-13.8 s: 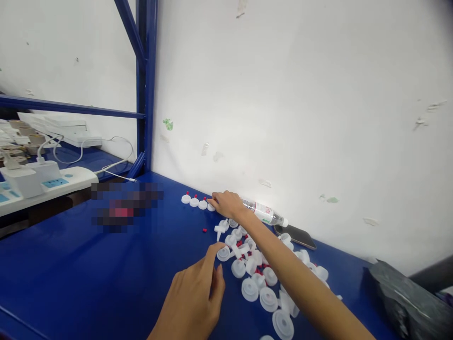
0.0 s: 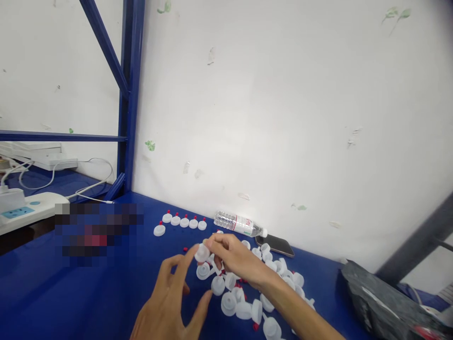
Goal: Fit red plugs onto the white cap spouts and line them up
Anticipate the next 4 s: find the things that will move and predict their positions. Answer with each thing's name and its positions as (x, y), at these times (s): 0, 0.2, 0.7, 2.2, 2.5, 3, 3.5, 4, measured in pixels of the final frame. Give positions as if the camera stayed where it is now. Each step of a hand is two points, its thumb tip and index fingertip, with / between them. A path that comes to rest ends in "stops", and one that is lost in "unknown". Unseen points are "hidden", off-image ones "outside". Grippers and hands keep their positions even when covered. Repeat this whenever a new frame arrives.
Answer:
white spout cap: (202, 252) (192, 274) (175, 288) (190, 279) (191, 281) (191, 279) (192, 253) (168, 234)
small red plug: (185, 249) (185, 249) hidden (195, 267) (196, 267) (198, 267) (198, 239) (171, 226)
left hand: (200, 284)/(196, 249) (197, 276)/(197, 262) (171, 291)/(175, 288) (198, 274)/(194, 292) (197, 283)/(197, 288) (194, 284)/(195, 282) (185, 285)/(180, 266) (178, 289)/(185, 278)
right hand: (203, 240)/(203, 259) (197, 253)/(194, 281) (182, 248)/(186, 242) (197, 260)/(188, 267) (196, 260)/(188, 267) (197, 259)/(191, 270) (193, 242)/(193, 247) (166, 231)/(172, 227)

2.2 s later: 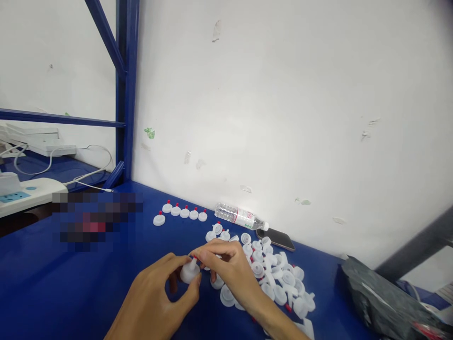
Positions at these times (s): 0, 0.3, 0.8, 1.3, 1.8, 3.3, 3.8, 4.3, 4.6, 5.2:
white spout cap: (190, 271) (192, 273) (191, 272) (192, 244) (169, 224) stops
small red plug: (195, 259) (197, 259) (198, 259) (199, 230) (172, 216) stops
white spout cap: (210, 236) (210, 236) (210, 236) hidden hidden (180, 262) (182, 269) stops
left hand: (199, 265)/(193, 283) (197, 275)/(197, 279) (194, 275)/(195, 273) (185, 275)/(180, 256) (177, 278)/(185, 268) (188, 260)/(187, 253) (190, 264)/(191, 263) stops
right hand: (197, 251)/(188, 258) (197, 251)/(188, 258) (197, 250)/(191, 261) (193, 233)/(194, 238) (166, 220)/(172, 217) (209, 217)/(208, 224) unknown

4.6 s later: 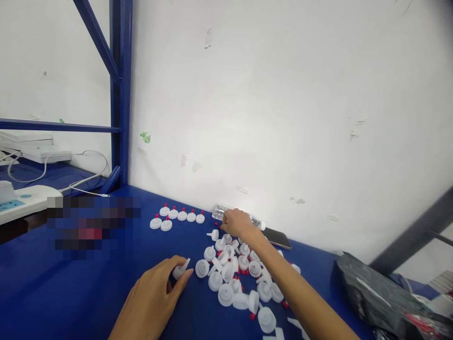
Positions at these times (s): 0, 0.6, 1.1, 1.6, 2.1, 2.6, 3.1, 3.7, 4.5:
white spout cap: (180, 270) (180, 271) (182, 261) (177, 260) (184, 232) (178, 226) stops
small red plug: hidden hidden (188, 248) (184, 252) (186, 224) (180, 219) stops
white spout cap: (214, 234) (214, 234) (214, 234) (214, 234) (214, 234) (214, 234) (208, 227) (172, 253) (178, 258)
small red plug: (217, 224) (217, 224) (217, 224) (217, 224) hidden hidden hidden (216, 220) (203, 228)
left hand: (186, 267)/(188, 266) (188, 266)/(188, 264) (190, 258)/(176, 233) (186, 255)/(168, 229) (174, 254)/(168, 233) (175, 257)/(175, 240) (176, 254)/(175, 239) (184, 255)/(179, 241) (186, 260)/(186, 247)
right hand: (222, 228)/(224, 220) (219, 219)/(221, 215) (186, 249)/(185, 249) (180, 254)/(185, 251) (184, 224)/(185, 222) (187, 212)/(190, 208) (204, 230)/(207, 227) (214, 219)/(216, 214) (203, 227)/(204, 232)

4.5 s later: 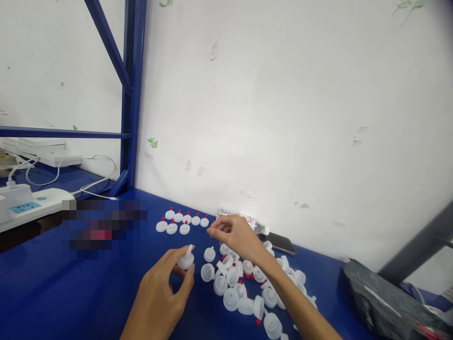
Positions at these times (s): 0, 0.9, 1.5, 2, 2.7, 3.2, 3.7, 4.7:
white spout cap: (185, 260) (192, 263) (193, 266) (189, 270) (196, 233) stops
small red plug: (209, 231) (193, 249) (193, 254) (188, 262) (197, 227) stops
left hand: (193, 263)/(193, 250) (201, 266)/(201, 256) (198, 269)/(196, 248) (194, 269)/(190, 242) (186, 264)/(189, 249) (186, 267)/(194, 257) (190, 266)/(193, 260) (191, 269)/(194, 262)
right hand: (209, 230)/(209, 236) (193, 248)/(194, 249) (189, 249)/(193, 259) (186, 260)/(181, 272) (189, 225)/(190, 223) (199, 216)/(203, 220) (209, 240)/(210, 245) (228, 257)/(225, 259)

